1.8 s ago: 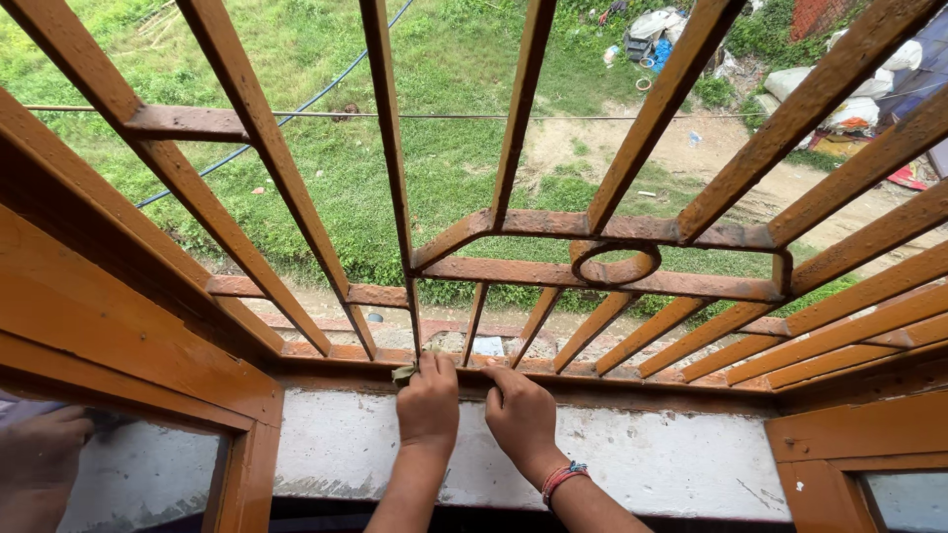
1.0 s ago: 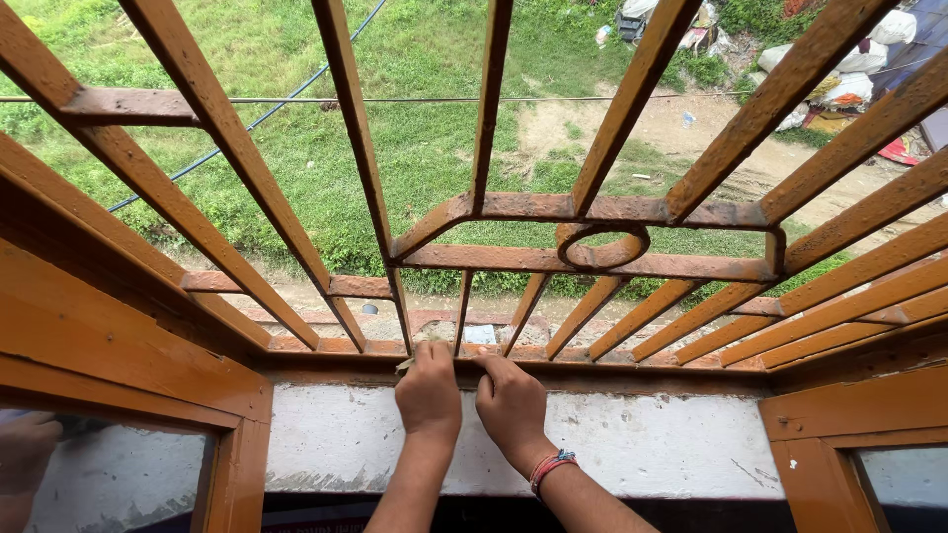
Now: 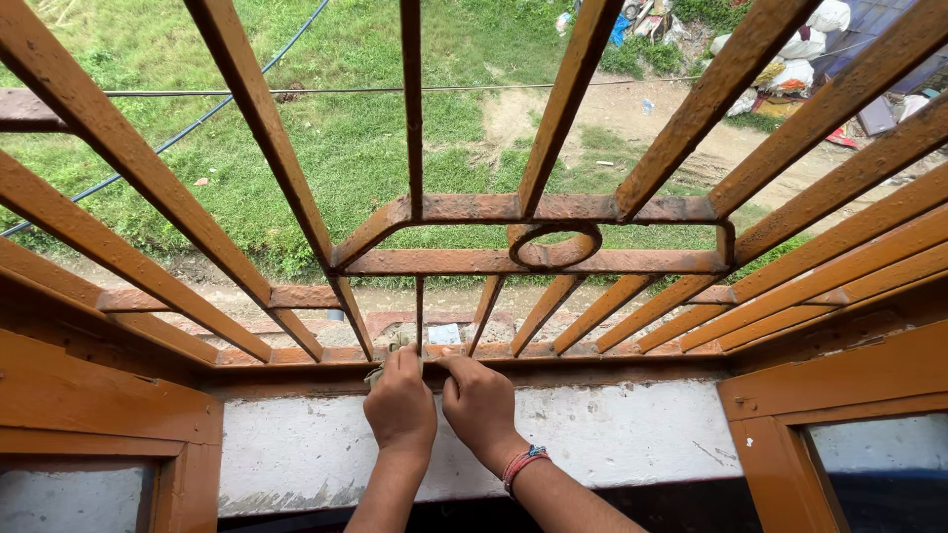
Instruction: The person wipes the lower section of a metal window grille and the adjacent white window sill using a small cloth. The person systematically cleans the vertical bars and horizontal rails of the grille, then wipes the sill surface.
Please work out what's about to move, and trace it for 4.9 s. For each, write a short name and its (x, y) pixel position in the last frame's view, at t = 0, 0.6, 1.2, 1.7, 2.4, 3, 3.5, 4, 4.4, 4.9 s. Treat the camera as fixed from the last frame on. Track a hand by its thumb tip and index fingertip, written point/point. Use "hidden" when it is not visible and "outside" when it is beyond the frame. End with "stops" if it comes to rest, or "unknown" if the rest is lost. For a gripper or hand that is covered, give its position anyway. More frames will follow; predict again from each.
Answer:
small olive-green cloth: (388, 360) (412, 378) (409, 374) hidden hidden hidden hidden hidden (465, 363) (481, 344)
left hand: (409, 368)/(410, 350) (417, 385)/(407, 360) (445, 368)/(442, 353) (455, 358)/(455, 351) (455, 347)/(453, 349) (453, 342)/(439, 348) (442, 350)/(430, 348) (452, 361)/(446, 357) (460, 379)/(461, 363) (498, 370)/(495, 349)
right hand: (456, 377)/(443, 362) (456, 384)/(442, 359) (487, 370)/(481, 354) (485, 372)/(483, 361) (485, 375)/(480, 365) (485, 377)/(477, 354) (487, 379)/(477, 354) (509, 386)/(499, 360) (544, 380)/(539, 365) (544, 384)/(537, 375)

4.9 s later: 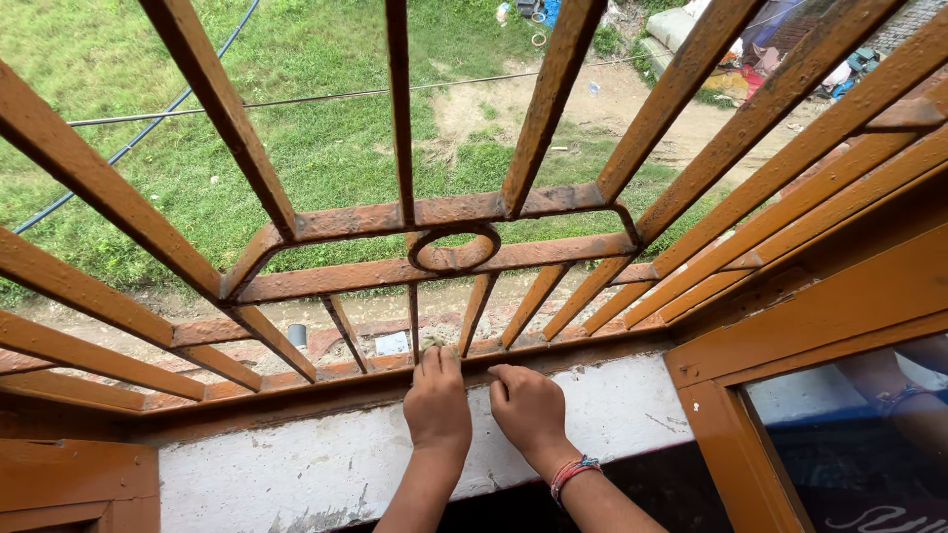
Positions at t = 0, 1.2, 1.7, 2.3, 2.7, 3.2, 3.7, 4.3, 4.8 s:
small olive-green cloth: (432, 348) (450, 347) (458, 344) (458, 354) (457, 350) (457, 347) (438, 349) (489, 366) hidden
left hand: (453, 372)/(448, 351) (448, 371)/(450, 355) (465, 376)/(467, 359) (457, 378)/(460, 362) (467, 380)/(470, 366) (463, 380)/(468, 366) (441, 371)/(443, 365) (488, 371)/(487, 357) (507, 365)/(513, 351)
right hand: (498, 380)/(492, 372) (511, 363)/(508, 354) (520, 368)/(517, 367) (528, 382)/(519, 375) (528, 382)/(525, 379) (529, 382)/(525, 378) (526, 379)/(524, 378) (528, 375)/(521, 371) (562, 372)/(550, 345)

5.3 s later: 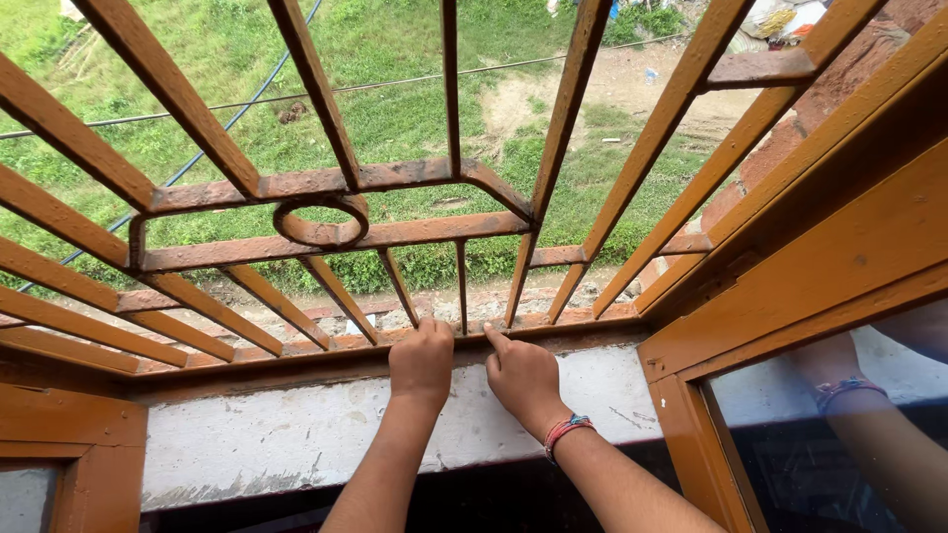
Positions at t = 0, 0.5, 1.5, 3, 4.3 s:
small olive-green cloth: hidden hidden (468, 339) (493, 314) hidden
left hand: (435, 345)/(439, 339) (451, 329)/(455, 328) (465, 346)/(460, 335) (506, 333)/(506, 318) (505, 321)/(509, 321)
right hand: (496, 354)/(486, 324) (496, 355)/(488, 322) (517, 355)/(509, 330) (566, 356)/(553, 322) (561, 358)/(552, 328)

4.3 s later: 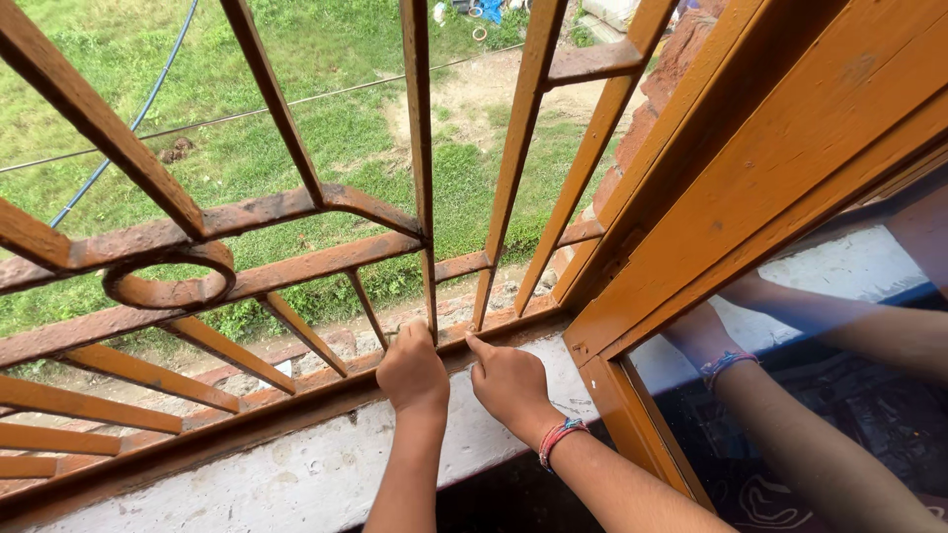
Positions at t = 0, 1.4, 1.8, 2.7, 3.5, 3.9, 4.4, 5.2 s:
small olive-green cloth: hidden (442, 315) (437, 349) hidden (544, 294) (549, 316) (637, 229) (574, 316)
left hand: (421, 339)/(425, 339) (465, 329)/(466, 332) (473, 350)/(474, 345) (511, 328)/(507, 324) (549, 318)/(553, 311) (542, 331)/(546, 315) (621, 261)/(644, 229) (562, 335)/(573, 330)
right hand: (482, 365)/(470, 337) (517, 359)/(503, 324) (527, 348)/(515, 321) (542, 345)/(551, 310) (542, 351)/(547, 342) (543, 365)/(546, 359) (544, 394)/(545, 383) (593, 386)/(595, 384)

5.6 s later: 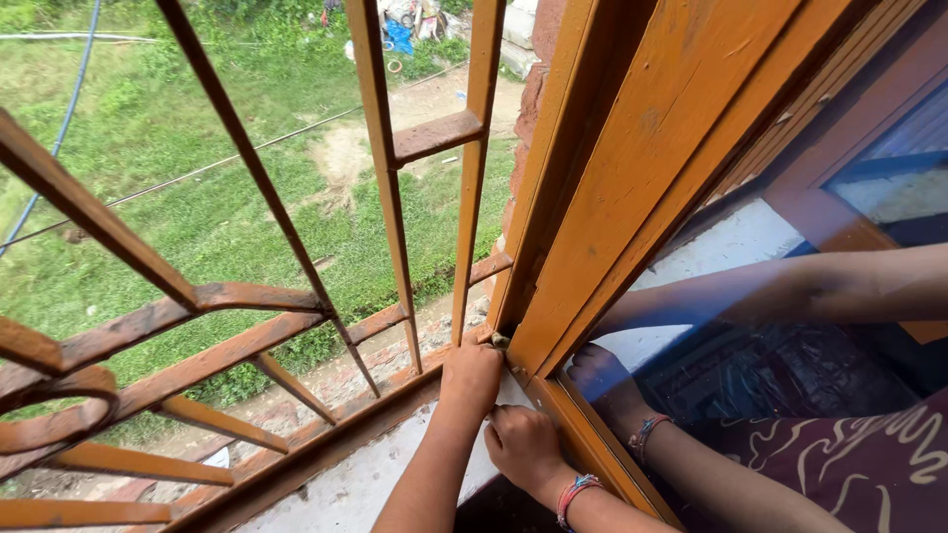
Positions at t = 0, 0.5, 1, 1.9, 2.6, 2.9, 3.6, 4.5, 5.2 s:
small olive-green cloth: (496, 342) hidden hidden (490, 368) (457, 364) (490, 340) (456, 357) (444, 377) (370, 418)
left hand: (486, 365)/(496, 361) (489, 375)/(506, 341) (498, 351)/(511, 334) (479, 378)/(495, 364) (463, 378)/(458, 363) (483, 360)/(481, 342) (441, 394)/(448, 378) (431, 416)/(434, 382) (351, 441)/(355, 426)
right hand: (491, 424)/(496, 427) (492, 435)/(492, 430) (491, 433)/(497, 436) (496, 430)/(498, 433) (496, 425)/(495, 395) (489, 397)/(488, 355) (472, 399)/(461, 361) (459, 415)/(446, 378) (386, 450)/(372, 411)

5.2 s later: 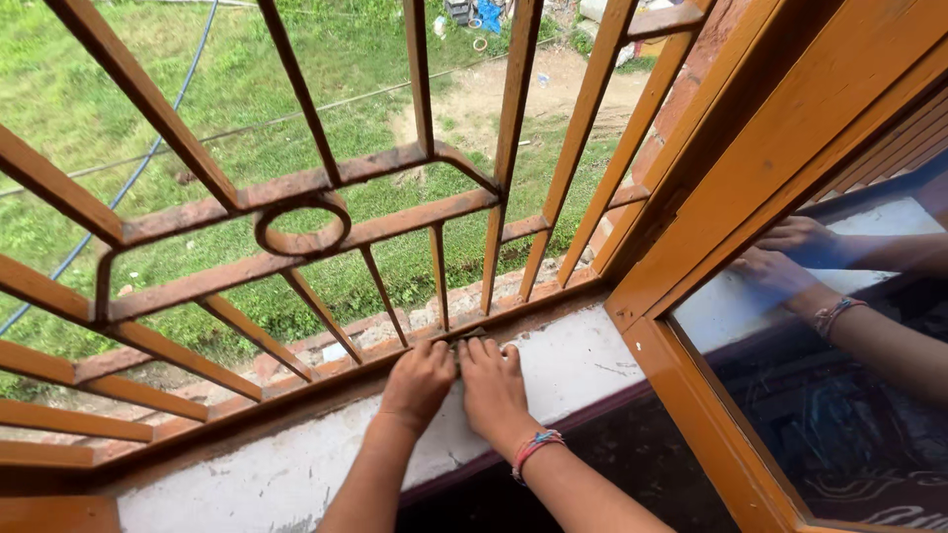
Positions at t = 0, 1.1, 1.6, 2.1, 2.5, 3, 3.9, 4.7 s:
small olive-green cloth: (458, 349) (449, 343) (412, 362) (450, 348) (403, 361) (422, 359) (384, 358) (324, 381)
left hand: (438, 367)/(442, 355) (428, 368)/(432, 363) (393, 387)/(397, 368) (432, 373)/(436, 372) (382, 386)/(386, 385) (404, 374)/(410, 365) (371, 378)/(378, 372) (312, 407)/(318, 403)
right hand: (471, 379)/(461, 343) (456, 384)/(447, 350) (422, 395)/(416, 362) (446, 380)/(450, 347) (394, 401)/(401, 363) (435, 381)/(436, 349) (399, 386)/(393, 361) (336, 404)/(333, 397)

